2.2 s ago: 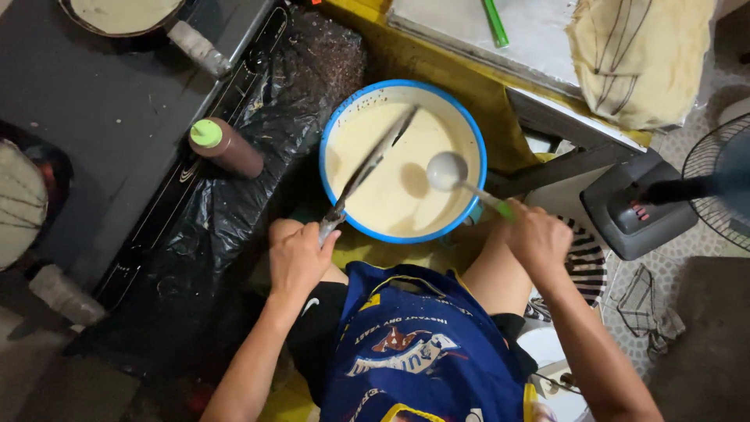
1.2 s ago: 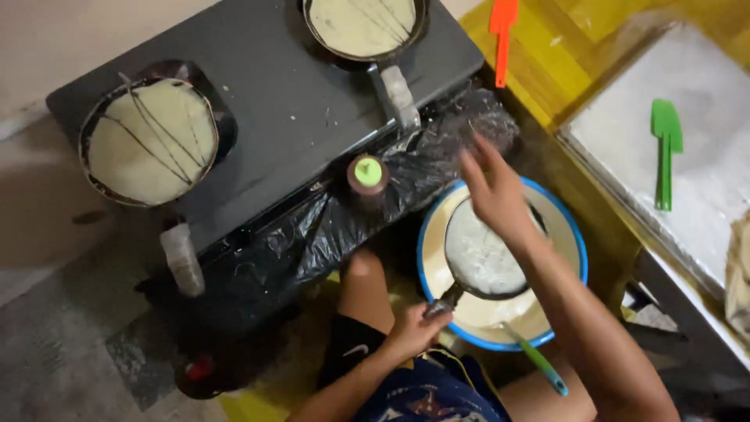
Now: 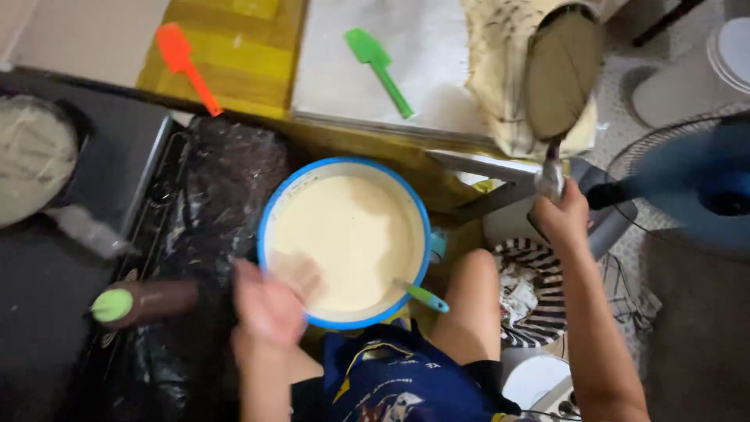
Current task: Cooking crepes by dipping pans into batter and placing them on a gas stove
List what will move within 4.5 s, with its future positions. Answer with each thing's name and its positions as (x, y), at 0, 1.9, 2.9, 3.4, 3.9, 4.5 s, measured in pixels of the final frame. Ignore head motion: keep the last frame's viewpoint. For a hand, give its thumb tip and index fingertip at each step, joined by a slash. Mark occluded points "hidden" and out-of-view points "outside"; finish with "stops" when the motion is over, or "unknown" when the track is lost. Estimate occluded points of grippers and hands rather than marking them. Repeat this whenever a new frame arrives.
black frying pan with foil-wrapped handle: (562, 73) (34, 344) (300, 303) (312, 292) outside (293, 283)
ladle with green handle: (416, 292) (416, 292) (416, 292) (416, 292) (416, 292) (401, 267)
chocolate sauce squeeze bottle with green cap: (146, 301) (146, 301) (334, 269) (391, 313) (131, 323) (132, 318)
crepe with chocolate stripes: (562, 75) (530, 92) stops
left hand: (247, 274)/(282, 266) outside/(179, 418) (320, 390)/(323, 399) (329, 380)/(332, 393) outside (296, 375)/(290, 389)
right hand: (539, 191)/(554, 174) (560, 100)/(585, 84) (347, 299)/(335, 249) (380, 320)/(391, 285) (137, 350)/(136, 293) (431, 261)/(430, 264)

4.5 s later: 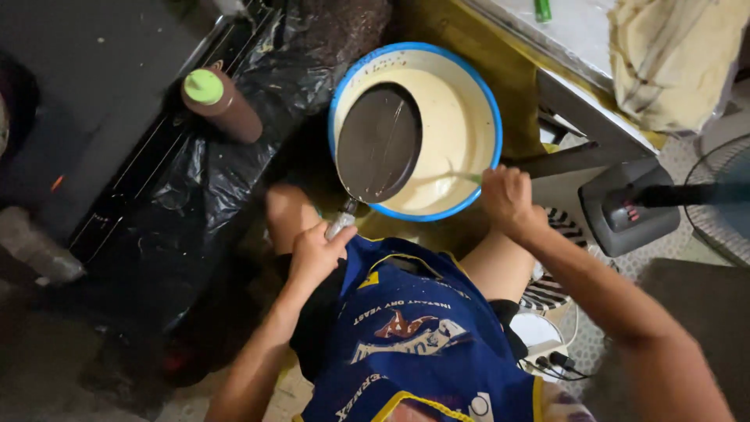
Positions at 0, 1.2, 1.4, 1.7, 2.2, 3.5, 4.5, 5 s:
black frying pan with foil-wrapped handle: (379, 142) (378, 104) (385, 104) (436, 102) (472, 144) (437, 140) (276, 55) outside
ladle with green handle: (469, 177) (456, 87) (456, 103) (457, 138) (495, 135) (469, 187) (477, 208) (477, 208)
crepe with chocolate stripes: hidden hidden hidden hidden (472, 148) hidden (267, 59) outside
left hand: (351, 229)/(338, 241) (339, 179)/(353, 201) (374, 200)/(384, 213) (397, 182)/(403, 203) (408, 211)/(392, 222) (351, 201)/(345, 184) (286, 197)/(291, 199) (43, 200)/(80, 200)
right hand: (497, 184)/(493, 187) (521, 156)/(521, 120) (532, 168)/(526, 136) (523, 196)/(521, 162) (539, 197)/(545, 172) (503, 209)/(498, 209) outside (222, 157)/(210, 162)

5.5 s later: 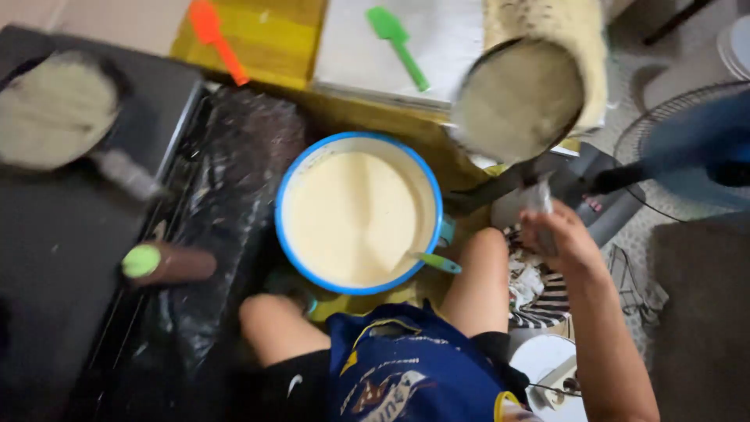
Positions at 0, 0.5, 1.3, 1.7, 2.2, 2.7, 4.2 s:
black frying pan with foil-wrapped handle: (518, 101) (547, 59) outside (41, 410) (328, 278) (284, 275) (303, 257)
ladle with green handle: (431, 260) (431, 260) (431, 260) (431, 260) (431, 260) (431, 260) (436, 226)
chocolate sauce squeeze bottle with green cap: (170, 264) (170, 264) (170, 264) (197, 245) (400, 266) (409, 232) (166, 263)
crepe with chocolate stripes: (518, 101) (530, 89) (543, 76) stops
right hand: (527, 214)/(527, 208) (558, 152)/(573, 124) (236, 290)/(241, 296) (189, 258)/(191, 220) (391, 290)/(398, 253) (378, 240)/(410, 207) (492, 228)/(494, 212)

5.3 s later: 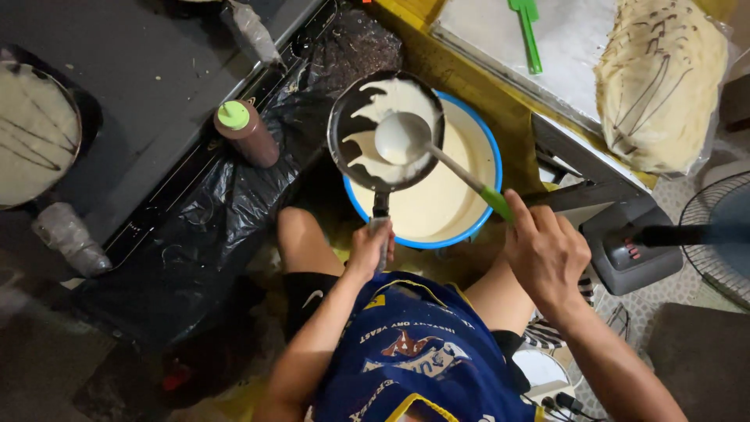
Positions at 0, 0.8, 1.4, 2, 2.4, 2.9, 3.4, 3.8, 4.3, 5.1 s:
black frying pan with foil-wrapped handle: (205, 2) (205, 2) (205, 2) (205, 2) (205, 2) (205, 2) outside (540, 97) (659, 102) (397, 52)
black frying pan with foil-wrapped handle: (386, 130) (440, 171) (456, 174) (422, 170) (414, 162) (385, 151) outside outside stops
ladle with green handle: (449, 163) (506, 169) (496, 154) (473, 214) (461, 227) (475, 240) stops
crepe with chocolate stripes: outside outside outside outside outside outside outside (539, 97) (588, 101) (653, 107)
left hand: (390, 223)/(392, 238) (402, 243)/(386, 256) (408, 249)/(401, 263) (357, 228)/(343, 227) (352, 221)/(346, 220) (373, 221)/(364, 238) (266, 28)/(280, 50) (213, 25)/(248, 29) (362, 198)/(387, 222) (466, 202)/(448, 177)
right hand: (518, 222)/(508, 195) (539, 235)/(546, 207) (536, 219)/(544, 190) (507, 241)/(502, 234) (482, 249)/(475, 243) (302, 56)/(295, 55) outside (577, 207)/(551, 192) (632, 197)/(665, 173) (458, 187)/(444, 192)

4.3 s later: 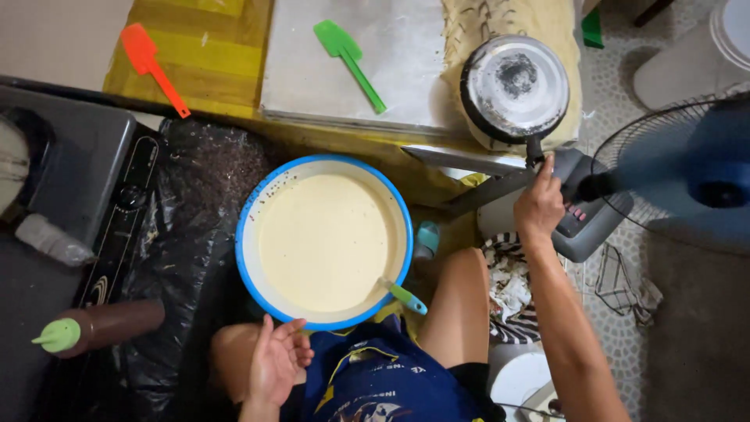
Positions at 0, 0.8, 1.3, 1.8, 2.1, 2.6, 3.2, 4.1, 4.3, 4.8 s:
black frying pan with foil-wrapped handle: (516, 88) (210, 182) outside (300, 308) (321, 301) (58, 391) (239, 313) (282, 259) (272, 258) (257, 261)
ladle with green handle: (401, 294) (401, 294) (401, 294) (401, 294) (401, 294) (401, 294) (389, 291) (351, 280) (315, 286) (263, 296)
chocolate sauce squeeze bottle with green cap: (103, 326) (103, 326) (91, 335) (328, 290) (389, 301) (202, 290) (108, 325) stops
crepe with chocolate stripes: (440, 127) (516, 91) stops
left hand: (264, 318)/(305, 323) (336, 316)/(318, 284) outside (317, 393)/(315, 415) (336, 384)/(333, 406) outside outside (271, 329)/(275, 345) (263, 326)/(274, 342) (283, 341)/(303, 352)
right hand: (537, 186)/(553, 156) (351, 268)/(342, 275) (103, 361)/(100, 298) (338, 317)/(333, 271) (381, 320)/(387, 284) (191, 315)/(196, 261) (407, 290)/(410, 288) (430, 287)/(418, 261) (404, 290)/(384, 269) (369, 290)/(345, 277)

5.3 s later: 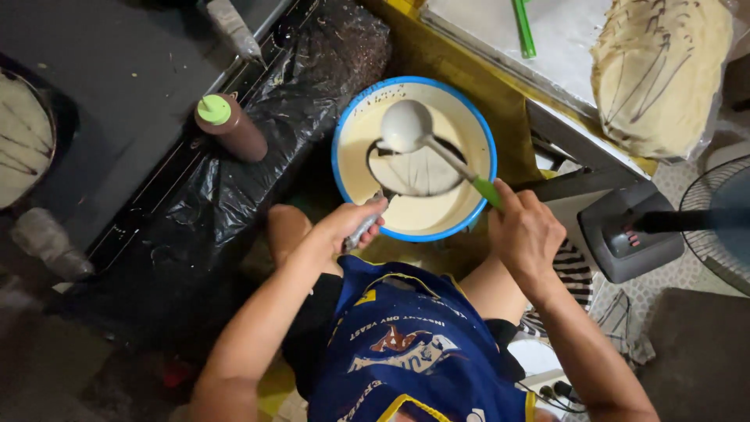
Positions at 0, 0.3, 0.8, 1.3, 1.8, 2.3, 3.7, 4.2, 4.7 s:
black frying pan with foil-wrapped handle: (416, 165) (432, 172) (449, 154) (420, 157) (407, 171) (363, 155) hidden hidden (4, 122)
black frying pan with foil-wrapped handle: (21, 138) (21, 138) (21, 138) (21, 138) (21, 138) (21, 138) (690, 90) (672, 76) (234, 107)
ladle with green handle: (448, 157) (455, 170) (488, 150) (473, 193) (456, 225) (464, 233) stops
left hand: (385, 203)/(382, 225) (396, 229)/(377, 245) (391, 240)/(385, 252) (350, 222)/(335, 222) (340, 223)/(340, 214) (341, 251)/(331, 239) unknown
right hand: (497, 211)/(498, 183) (497, 217)/(502, 194) (525, 212)/(536, 186) (508, 226)/(509, 212) (479, 239)/(476, 243) (289, 246)/(297, 235) (629, 200)/(675, 172) (628, 185)/(667, 159) (348, 217)/(343, 246)

